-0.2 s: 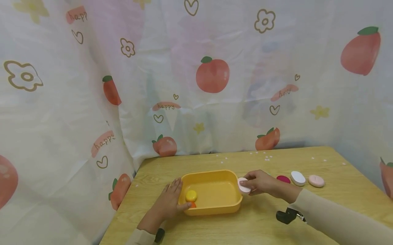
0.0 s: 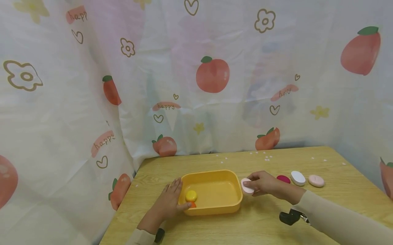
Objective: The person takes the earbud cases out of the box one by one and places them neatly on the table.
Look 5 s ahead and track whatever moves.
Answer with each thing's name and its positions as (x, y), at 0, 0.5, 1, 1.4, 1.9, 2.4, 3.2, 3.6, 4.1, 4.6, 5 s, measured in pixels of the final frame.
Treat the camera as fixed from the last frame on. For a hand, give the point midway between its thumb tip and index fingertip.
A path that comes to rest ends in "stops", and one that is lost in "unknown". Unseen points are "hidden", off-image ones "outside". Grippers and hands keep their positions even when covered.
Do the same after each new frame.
pale pink oval earbud case: (247, 186) (255, 189) (262, 192) (269, 192) (273, 196) (274, 198) (275, 201) stops
right hand: (250, 183) (257, 186) (265, 189) (271, 189) (276, 192) (277, 195) (277, 198) stops

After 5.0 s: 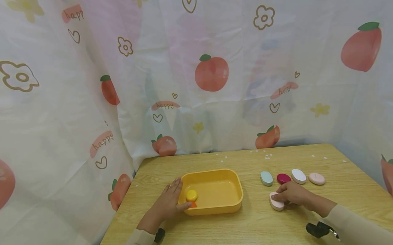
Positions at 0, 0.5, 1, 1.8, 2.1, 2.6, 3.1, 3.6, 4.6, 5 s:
right hand: (280, 198) (281, 194) (274, 181) (249, 173) (238, 174) (228, 176) (218, 180) (212, 182) (202, 186) (200, 188)

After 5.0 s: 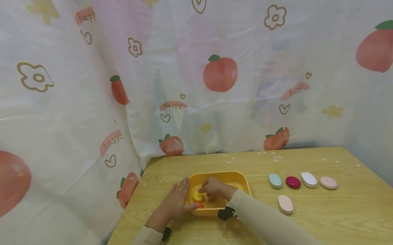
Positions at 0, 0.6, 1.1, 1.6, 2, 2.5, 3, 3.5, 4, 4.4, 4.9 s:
yellow oval earbud case: (198, 195) (197, 196) (198, 195) (197, 195) (198, 195) (198, 194) (198, 194) (202, 192) (205, 192) (214, 190) (220, 188)
right hand: (207, 189) (205, 191) (204, 195) (204, 194) (205, 194) (205, 193) (204, 193) (208, 191) (211, 190) (220, 189) (225, 186)

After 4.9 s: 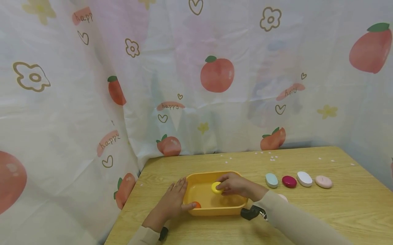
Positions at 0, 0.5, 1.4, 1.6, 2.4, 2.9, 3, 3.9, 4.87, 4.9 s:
yellow oval earbud case: (217, 188) (222, 187) (231, 185) (234, 184) (249, 184) (262, 185) (264, 185) (281, 184) (296, 182) (296, 183)
right hand: (222, 186) (227, 185) (235, 182) (237, 182) (253, 180) (266, 181) (268, 181) (284, 180) (301, 179) (301, 179)

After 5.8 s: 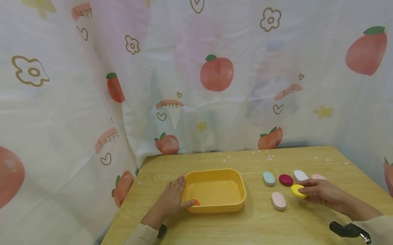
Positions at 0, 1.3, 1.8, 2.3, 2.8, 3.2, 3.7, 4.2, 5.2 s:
yellow oval earbud case: (299, 191) (296, 199) (297, 199) (297, 201) stops
right hand: (302, 187) (301, 194) (301, 195) (300, 196) (301, 197) (301, 198) (301, 198) (302, 198) (299, 187)

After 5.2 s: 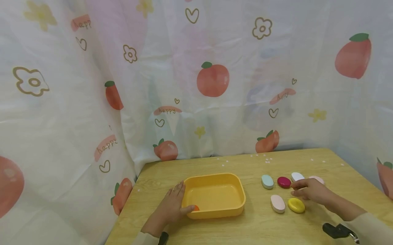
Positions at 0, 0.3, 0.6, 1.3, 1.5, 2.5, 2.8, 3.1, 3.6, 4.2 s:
right hand: (296, 189) (290, 184) (283, 178) (269, 172) (265, 171) (246, 168) (240, 168) (235, 166) (227, 166) (220, 170)

